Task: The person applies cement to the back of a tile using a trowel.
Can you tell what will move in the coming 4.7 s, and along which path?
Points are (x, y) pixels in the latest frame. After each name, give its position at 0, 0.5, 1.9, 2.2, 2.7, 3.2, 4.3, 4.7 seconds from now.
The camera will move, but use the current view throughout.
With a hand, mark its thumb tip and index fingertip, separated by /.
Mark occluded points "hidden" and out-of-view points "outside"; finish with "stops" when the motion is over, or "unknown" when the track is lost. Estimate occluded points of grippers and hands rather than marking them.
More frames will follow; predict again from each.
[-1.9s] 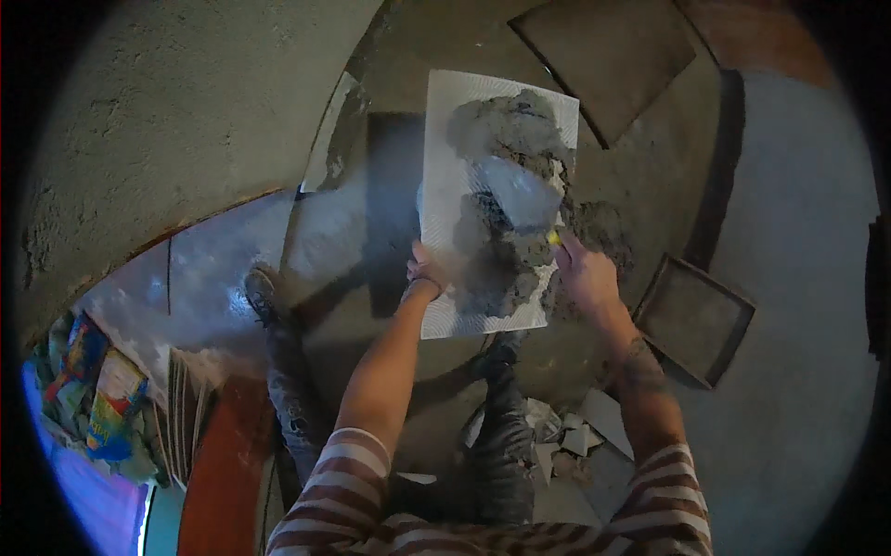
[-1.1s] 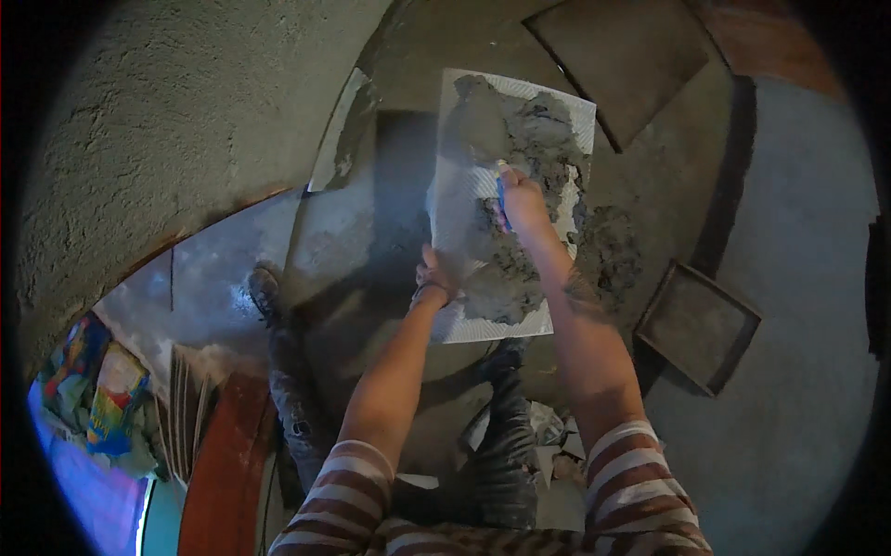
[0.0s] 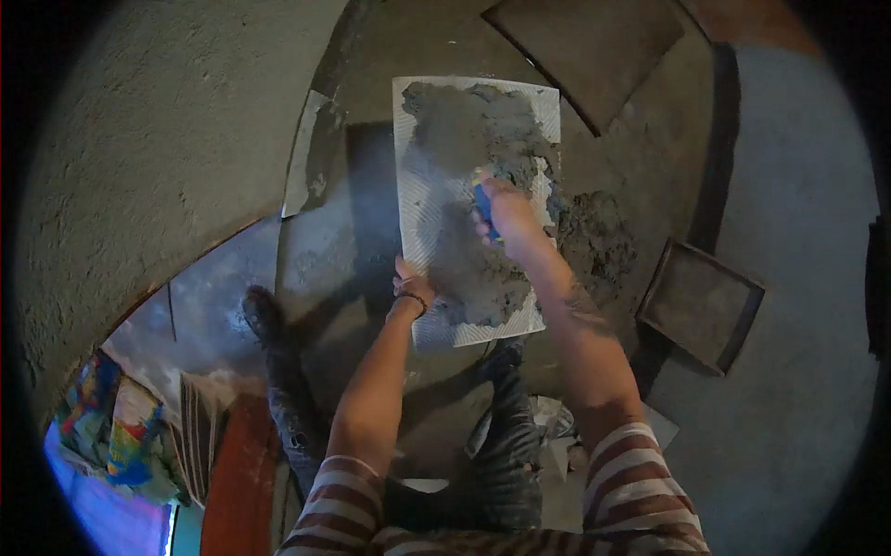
white rectangular tile: (476, 208) (475, 209) (457, 203) (473, 210) (477, 211) (475, 203) stops
trowel with yellow and blue handle: (469, 158) (534, 200) (502, 244) (491, 280) (506, 241) (487, 223) (483, 202) (515, 199)
left hand: (438, 281)/(395, 253) (433, 279)/(399, 267) (422, 273)/(394, 260) (431, 273)/(388, 244) (449, 274)/(412, 241) (438, 270)/(394, 244) stops
right hand: (487, 172)/(477, 188) (571, 229)/(576, 214) (527, 268)/(512, 281) (501, 293)/(477, 296) (535, 269)/(543, 263) (516, 252)/(520, 248) (506, 220)/(507, 224) (542, 228)/(551, 220)

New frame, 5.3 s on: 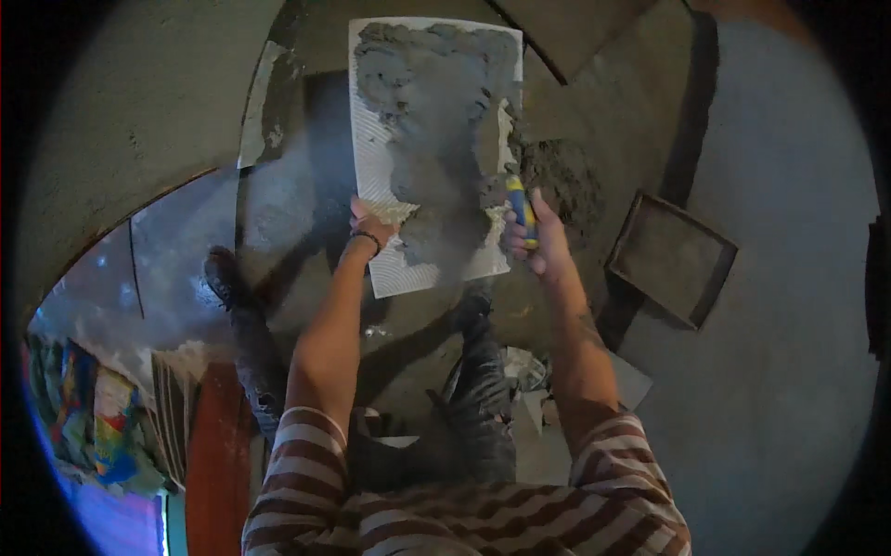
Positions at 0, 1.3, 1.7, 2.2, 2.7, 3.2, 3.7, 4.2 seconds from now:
white rectangular tile: (436, 156) (436, 163) (404, 152) (431, 156) (419, 151) (417, 153) (427, 155) (437, 151)
trowel with yellow and blue handle: (504, 170) (478, 181) (468, 163) (530, 246) (501, 191) (503, 160) (520, 181) (479, 243)
left hand: (385, 229)/(352, 196) (357, 295)/(402, 276) (380, 212)/(346, 209) (390, 211)/(352, 213) (376, 210)/(341, 213) (381, 211)/(345, 215) (383, 211)/(345, 214) (389, 209)/(351, 209)
right hand: (531, 187)/(502, 201) (435, 298)/(447, 274) (483, 189)/(477, 202) (541, 263)/(524, 260) (507, 214)/(496, 217) (523, 195)/(524, 186) (541, 202)/(531, 216) (512, 276)/(515, 250)

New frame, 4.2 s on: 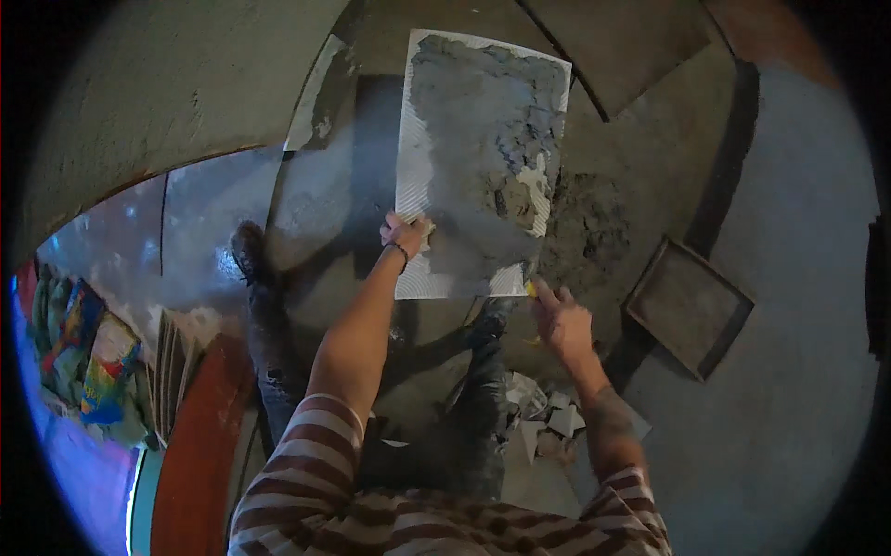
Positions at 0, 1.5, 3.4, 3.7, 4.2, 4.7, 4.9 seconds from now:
trowel with yellow and blue handle: (507, 259) (473, 179) (533, 150) (530, 161) (493, 275) (513, 232) (516, 188)
left hand: (425, 215)/(389, 208) (425, 229)/(400, 199) (425, 224)/(390, 223) (411, 226)/(382, 219) (425, 221)/(391, 213) (415, 276)/(378, 234) (424, 274)/(385, 230)
right hand: (532, 296)/(539, 272) (487, 224)/(492, 204) (555, 168)/(563, 176) (548, 177)/(544, 202) (520, 303)/(508, 312) (553, 253)/(554, 236) (540, 212)/(548, 204)

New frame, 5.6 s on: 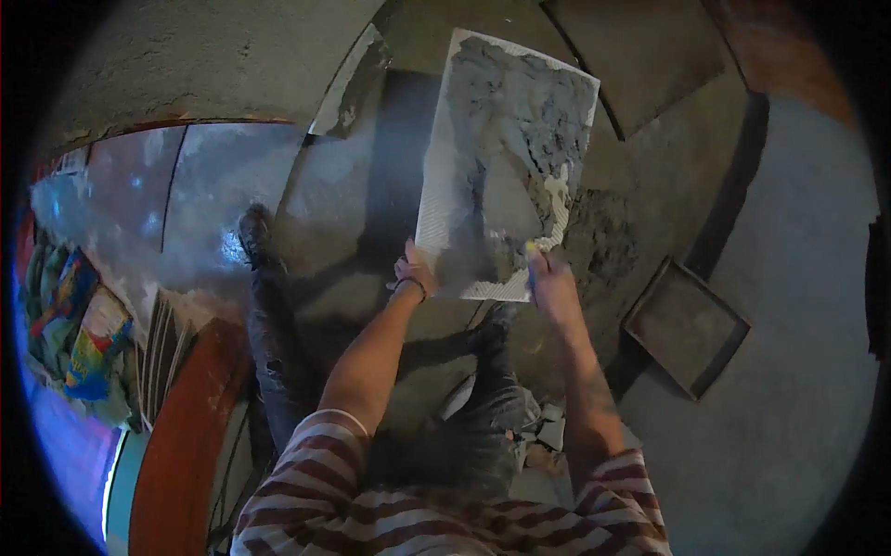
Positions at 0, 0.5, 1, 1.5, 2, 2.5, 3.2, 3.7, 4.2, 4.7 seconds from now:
white rectangular tile: (504, 167) (518, 169) (510, 171) (520, 176) (521, 186) (481, 152) (521, 174) (513, 168) (530, 171) (534, 164)
trowel with yellow and blue handle: (518, 222) (561, 222) (592, 197) (562, 304) (588, 248) (548, 262) (472, 283) (512, 247) (538, 249) (506, 244)
left hand: (439, 274)/(411, 234) (453, 279)/(416, 231) (449, 279)/(414, 231) (453, 277)/(422, 230) (431, 265)/(412, 240) (434, 267)/(406, 227) (432, 267)/(431, 241) (426, 266)/(425, 238) (430, 270)/(429, 243) (438, 271)/(434, 242)
right hand: (532, 240)/(529, 253) (577, 252)/(585, 241) (605, 227)/(606, 230) (582, 338)/(585, 328) (575, 258)/(576, 256) (573, 296)/(561, 307) (489, 312)/(478, 308) (544, 288)/(549, 272) (550, 284)/(557, 276) (524, 273)/(512, 284)

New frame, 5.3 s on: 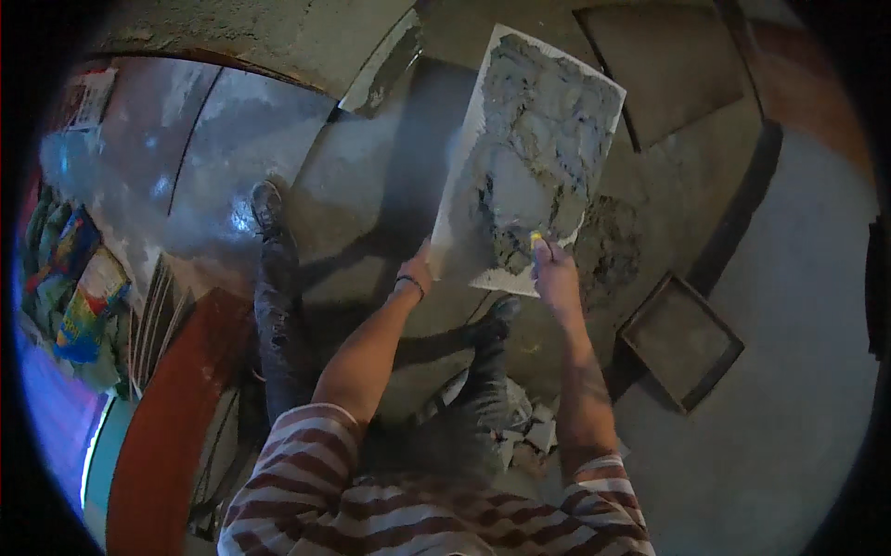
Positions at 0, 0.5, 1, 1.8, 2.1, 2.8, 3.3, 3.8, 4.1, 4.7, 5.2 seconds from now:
white rectangular tile: (526, 164) (522, 165) (480, 149) (508, 167) (538, 175) (504, 169) (490, 172) (467, 142) (452, 127) (450, 131) (410, 117)
trowel with yellow and blue handle: (525, 211) (504, 221) (520, 203) (598, 233) (580, 247) (486, 305) (566, 342) (558, 315) (599, 273) (597, 295) (587, 319)
left hand: (424, 261)/(423, 233) (423, 267)/(423, 237) (404, 262)/(401, 235) (417, 258)/(414, 228) (421, 260)/(422, 230) (410, 256)/(408, 231) (415, 258)/(414, 248) (417, 234)/(415, 229) (395, 224)/(397, 220) (393, 228)/(398, 227) (335, 225)/(360, 221)
right hand: (538, 238)/(539, 240) (523, 240)/(523, 252) (555, 248)/(561, 244) (619, 254)/(609, 274) (573, 268)/(568, 280) (498, 332)/(486, 338) (557, 367)/(552, 369) (547, 329)/(550, 329) (583, 280)/(580, 281) (585, 304)/(584, 304) (572, 328)/(572, 327)

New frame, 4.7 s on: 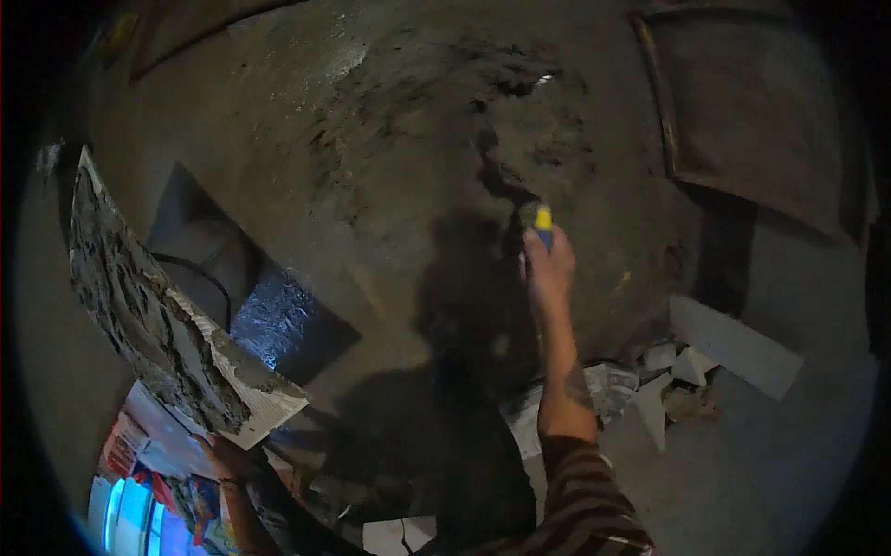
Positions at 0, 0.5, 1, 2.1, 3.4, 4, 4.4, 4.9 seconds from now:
white rectangular tile: (164, 317) (169, 319) (177, 316) (218, 253) (231, 263) (216, 241) (203, 268) (203, 277)
trowel with yellow and blue handle: (540, 192) (582, 234) (517, 208) (212, 377) (346, 410) (241, 447) (287, 461) (262, 425)
left hand: (199, 432)/(220, 411) (210, 434)/(221, 414) (218, 427)/(232, 415) (251, 384)/(267, 369) (272, 394)/(266, 385) (272, 377)/(276, 364) (257, 390)/(257, 374) (260, 401)/(257, 385)
right hand: (527, 233)/(533, 229) (561, 277)/(566, 269) (507, 245)/(511, 239) (246, 427)/(248, 416) (367, 461)/(376, 465) (268, 497)/(281, 482) (296, 489)/(319, 480) (274, 463)/(302, 445)

